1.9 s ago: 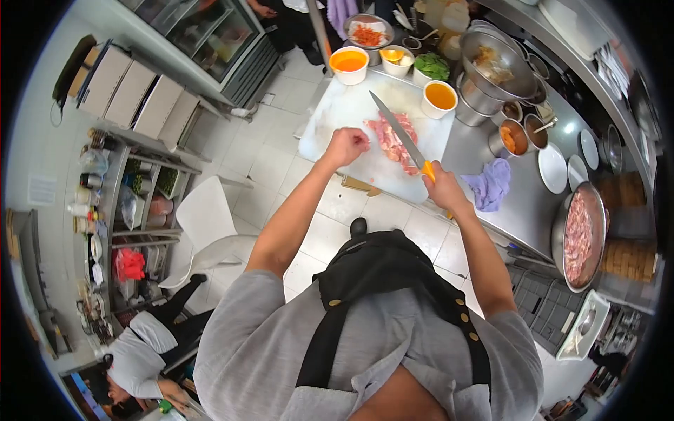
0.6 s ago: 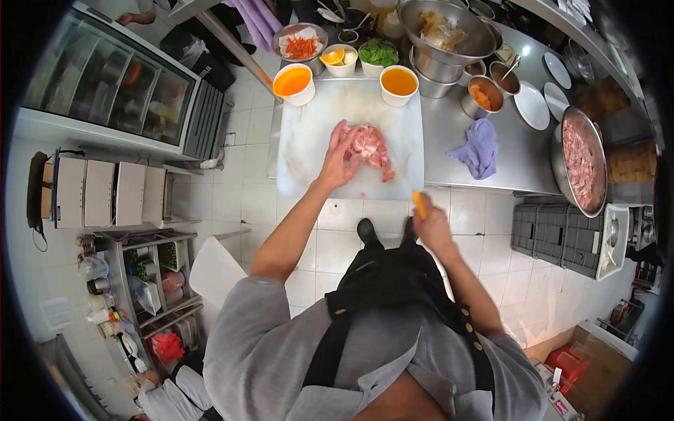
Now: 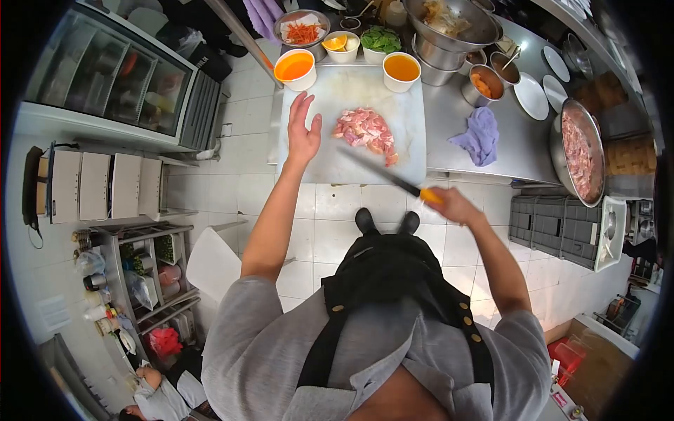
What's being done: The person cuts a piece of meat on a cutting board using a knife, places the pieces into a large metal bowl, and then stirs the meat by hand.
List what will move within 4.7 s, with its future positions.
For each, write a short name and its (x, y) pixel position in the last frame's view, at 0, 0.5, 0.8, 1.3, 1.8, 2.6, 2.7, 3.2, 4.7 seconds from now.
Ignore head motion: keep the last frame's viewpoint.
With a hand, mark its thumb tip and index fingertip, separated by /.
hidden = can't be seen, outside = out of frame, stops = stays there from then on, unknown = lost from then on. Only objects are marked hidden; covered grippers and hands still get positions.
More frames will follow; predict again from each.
long knife with orange handle: (398, 180) (411, 171) (409, 172) (371, 160) (502, 148) (616, 190) (616, 203) (421, 116) (400, 152)
handful of sliced raw meat: (365, 133) (378, 131) (378, 129) (345, 111) (530, 85) hidden hidden hidden hidden
left hand: (320, 114)/(313, 93) (380, 126)/(372, 106) (383, 128)/(376, 106) (355, 110)/(342, 95) (513, 86)/(511, 64) (590, 164)/(601, 153) (581, 148)/(588, 133) (335, 137)/(325, 128) (365, 148)/(346, 132)
right hand: (428, 198)/(429, 189) (414, 194)/(423, 177) (414, 199)/(413, 193) (381, 177)/(378, 171) (509, 177)/(500, 168) (623, 220)/(623, 203) (623, 240)/(626, 220) (450, 147)/(447, 128) (430, 158)/(426, 161)

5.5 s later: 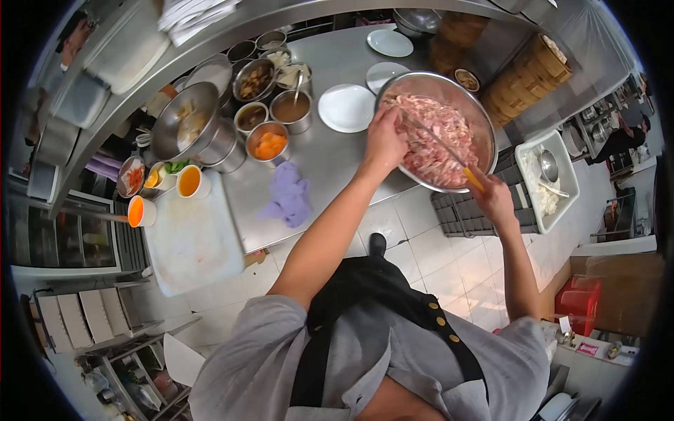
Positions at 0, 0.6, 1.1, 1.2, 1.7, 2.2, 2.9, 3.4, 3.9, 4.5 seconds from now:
long knife with orange handle: (448, 149) (456, 145) (498, 157) (500, 155) (519, 154) (518, 147) (511, 140) (508, 133) (513, 141) (503, 138)
left hand: (396, 129)/(391, 108) (198, 262)/(191, 259) (325, 171)/(324, 164) (401, 131)/(403, 126) (455, 129)/(453, 120) (425, 92)/(417, 88) (439, 154)/(432, 141) (438, 120)/(436, 112) (424, 130)/(417, 133) (420, 150)/(423, 119)
right hand: (470, 185)/(471, 167) (484, 178)/(478, 161) (510, 198)/(515, 180) (511, 197)/(517, 179) (529, 193)/(534, 178) (530, 185)/(534, 169) (521, 178)/(526, 161) (521, 172)/(525, 154) (521, 181)/(528, 165) (515, 179)/(520, 161)

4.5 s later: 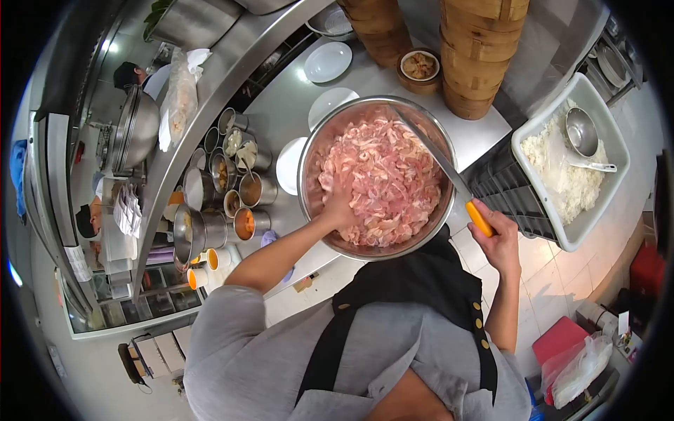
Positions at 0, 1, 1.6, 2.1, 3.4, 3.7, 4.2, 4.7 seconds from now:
long knife with orange handle: (444, 166) (447, 167) (471, 173) (468, 165) (439, 158) (431, 153) (452, 157) (427, 154)
large heap of sliced raw meat: (380, 181) (383, 178) (384, 182) (374, 186) (368, 183) (365, 182) (370, 191) (366, 181)
left hand: (359, 202)/(352, 165) (356, 186)/(362, 162) (372, 169)/(375, 162) (391, 173)/(395, 160) (331, 166)/(333, 153) (367, 160)/(351, 133) (378, 168)/(366, 172) (324, 150)/(328, 145)
right hand: (472, 223)/(477, 196) (476, 220)/(479, 194) (493, 235)/(501, 208) (491, 226)/(496, 200) (475, 214)/(475, 185) (468, 210)/(468, 180) (473, 219)/(481, 191) (459, 213)/(462, 184)

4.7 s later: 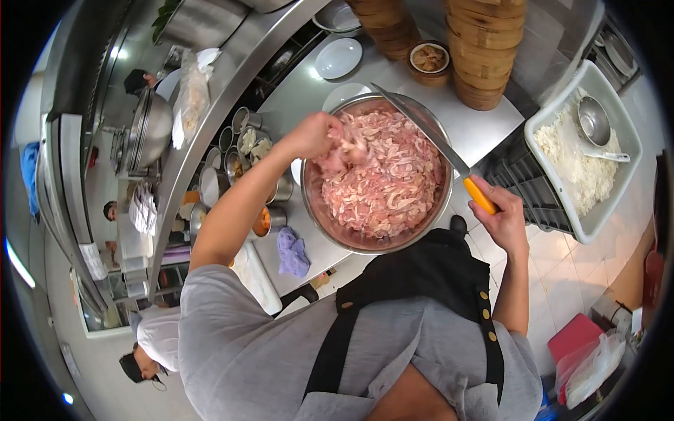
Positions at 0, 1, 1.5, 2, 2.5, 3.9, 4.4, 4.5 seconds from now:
long knife with orange handle: (439, 144) (434, 126) (432, 137) (461, 137) (462, 140) (456, 146) (468, 148) (465, 143)
left hand: (336, 144)/(340, 139) (374, 177)/(384, 180) (334, 165)/(340, 156) (391, 212)/(382, 196) (335, 180)/(344, 158) (377, 176)/(359, 152) (349, 156)/(354, 140) (339, 148)/(348, 126)
right hand: (473, 203)/(475, 173) (443, 187)/(452, 160) (447, 196)/(455, 172) (472, 196)/(480, 170) (480, 204)/(487, 175) (473, 215)/(483, 186) (485, 218)/(495, 190) (485, 214)/(493, 185)

